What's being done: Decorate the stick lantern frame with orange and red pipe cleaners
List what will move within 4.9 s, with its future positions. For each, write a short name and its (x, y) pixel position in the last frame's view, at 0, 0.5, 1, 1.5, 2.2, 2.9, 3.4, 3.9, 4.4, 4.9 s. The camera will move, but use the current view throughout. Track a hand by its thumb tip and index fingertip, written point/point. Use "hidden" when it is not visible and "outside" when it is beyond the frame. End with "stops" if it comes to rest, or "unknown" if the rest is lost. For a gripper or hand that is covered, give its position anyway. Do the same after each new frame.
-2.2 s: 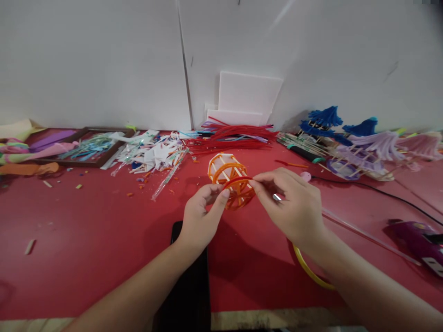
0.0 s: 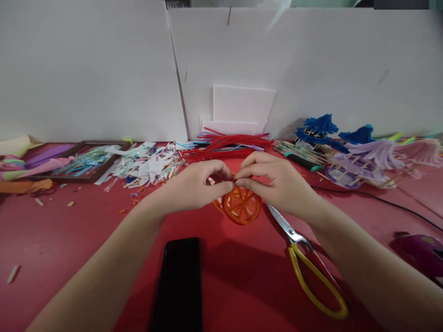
stick lantern frame with orange and red pipe cleaners: (237, 200) (236, 197) (238, 197) (236, 196) (237, 194) (229, 207) (228, 212) (249, 221) (250, 233) (249, 231)
left hand: (231, 183)/(230, 185) (231, 184)/(230, 190) (234, 184)/(227, 193) (231, 183)/(227, 190) (236, 182)/(225, 191) (223, 239)/(229, 234) (221, 247)/(225, 242) (231, 231)/(234, 206) (235, 233)/(233, 219) (239, 233)/(246, 232)
right hand: (238, 180)/(237, 187) (240, 175)/(238, 176) (262, 151)/(261, 166) (266, 144)/(278, 163) (250, 165)/(249, 154) (247, 232)/(243, 227) (253, 233)/(239, 220) (258, 201)/(243, 190) (252, 206)/(245, 199) (253, 206)/(249, 208)

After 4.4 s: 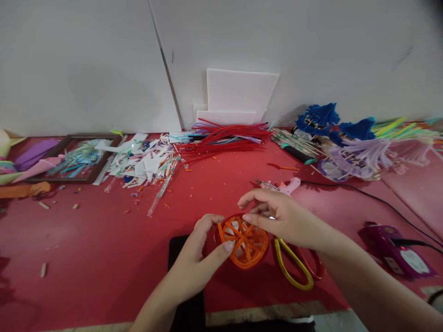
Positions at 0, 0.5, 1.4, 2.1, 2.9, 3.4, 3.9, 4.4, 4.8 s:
left hand: (230, 241)/(229, 225) (234, 243)/(240, 238) (234, 241)/(235, 230) (237, 240)/(239, 232) (237, 248)/(241, 234) (238, 249)/(241, 234) (237, 244)/(233, 228) (233, 244)/(223, 215) (230, 242)/(224, 215)
right hand: (246, 217)/(240, 210) (247, 216)/(243, 219) (247, 219)/(242, 227) (247, 218)/(244, 224) (246, 225)/(245, 235) (248, 226)/(250, 238) (247, 222)/(242, 221) (248, 221)/(244, 223) (249, 224)/(247, 226)

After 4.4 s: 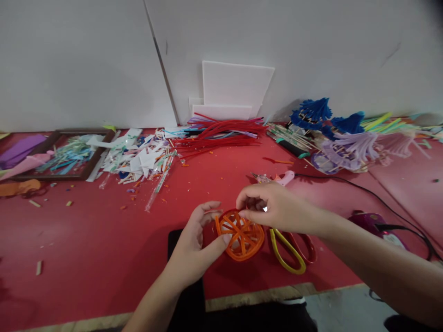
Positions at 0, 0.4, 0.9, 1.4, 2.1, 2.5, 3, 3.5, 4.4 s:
stick lantern frame with orange and red pipe cleaners: (240, 235) (240, 235) (231, 235) (232, 237) (234, 237) (234, 241) (234, 237) (232, 240) (236, 241)
left hand: (230, 233)/(220, 207) (227, 231)/(221, 207) (226, 222)/(227, 205) (226, 222)/(229, 206) (225, 224)/(228, 211) (225, 226)/(231, 208) (229, 225)/(228, 214) (230, 226)/(220, 203) (217, 222)/(221, 226)
right hand: (244, 212)/(240, 214) (245, 215)/(243, 216) (243, 223)/(238, 224) (239, 226)/(242, 230) (240, 231)/(242, 234) (238, 232)/(242, 228) (240, 215)/(236, 221) (233, 219)/(233, 215) (247, 217)/(254, 216)

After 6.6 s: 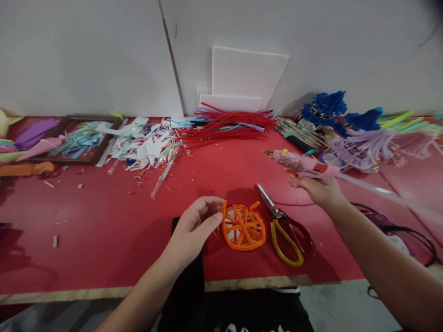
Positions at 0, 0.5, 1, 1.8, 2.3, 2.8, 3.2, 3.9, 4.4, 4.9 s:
pink hot glue gun: (304, 164) (279, 205) (275, 206) (283, 203) (289, 201) (323, 192) (285, 189) (287, 189) stops
left hand: (222, 212)/(224, 204) (223, 213)/(221, 208) (225, 216)/(223, 209) (228, 215)/(225, 210) (229, 216)/(222, 216) (222, 216)/(222, 230) (226, 212)/(227, 222) (232, 212)/(234, 219) (231, 215)/(231, 220) (240, 225)/(231, 207)
right hand: (290, 177)/(284, 173) (287, 210)/(290, 216) (286, 209)/(286, 216) (294, 205)/(311, 212) (296, 204)/(311, 215) (313, 197)/(305, 189) (297, 185)/(281, 177) (236, 203)/(237, 206) (237, 203)/(243, 214) (240, 213)/(238, 219)

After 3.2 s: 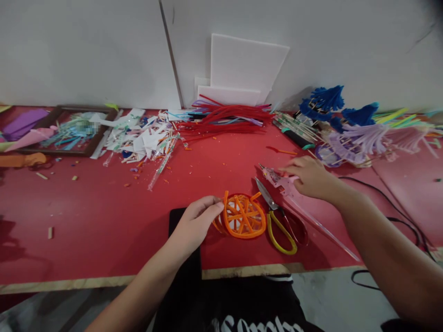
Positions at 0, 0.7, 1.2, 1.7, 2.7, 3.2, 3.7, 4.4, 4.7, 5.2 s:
stick lantern frame with orange and red pipe cleaners: (243, 216) (244, 218) (242, 213) (238, 208) (240, 204) (245, 203) (248, 210) (241, 218) (242, 220) (244, 223)
left hand: (223, 203)/(224, 212) (229, 202)/(230, 209) (228, 205)/(227, 211) (236, 215)/(228, 198) (239, 214)/(237, 213) (237, 215)/(237, 214) (231, 214)/(233, 215) (232, 212)/(232, 216) (230, 213)/(233, 218) (230, 211)/(228, 215)
right hand: (293, 178)/(277, 171) (233, 194)/(233, 196) (234, 193)/(239, 203) (236, 203)/(234, 209) (238, 210)/(240, 212) (239, 201)/(240, 200) (236, 201)/(240, 194) (238, 204)/(236, 208) (242, 203)/(238, 212) (235, 201)/(230, 199)

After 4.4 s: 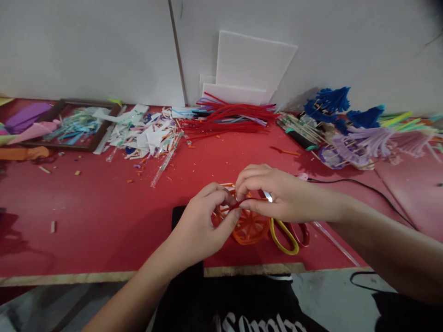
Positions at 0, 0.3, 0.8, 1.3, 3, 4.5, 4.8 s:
stick lantern frame with orange and red pipe cleaners: (245, 217) (246, 219) (247, 222) (243, 216) (230, 201) stops
pink hot glue gun: (302, 177) (302, 177) (302, 177) (302, 177) (302, 177) hidden (281, 180)
left hand: (237, 210)/(237, 215) (235, 212)/(238, 216) (235, 209)/(232, 214) (228, 204)/(227, 201) (173, 167)/(177, 163) (237, 218)/(234, 210) (230, 218)/(231, 209)
right hand: (244, 202)/(242, 207) (248, 202)/(243, 211) (241, 199)/(235, 197) (252, 163)/(264, 179) (291, 162)/(280, 157) unknown

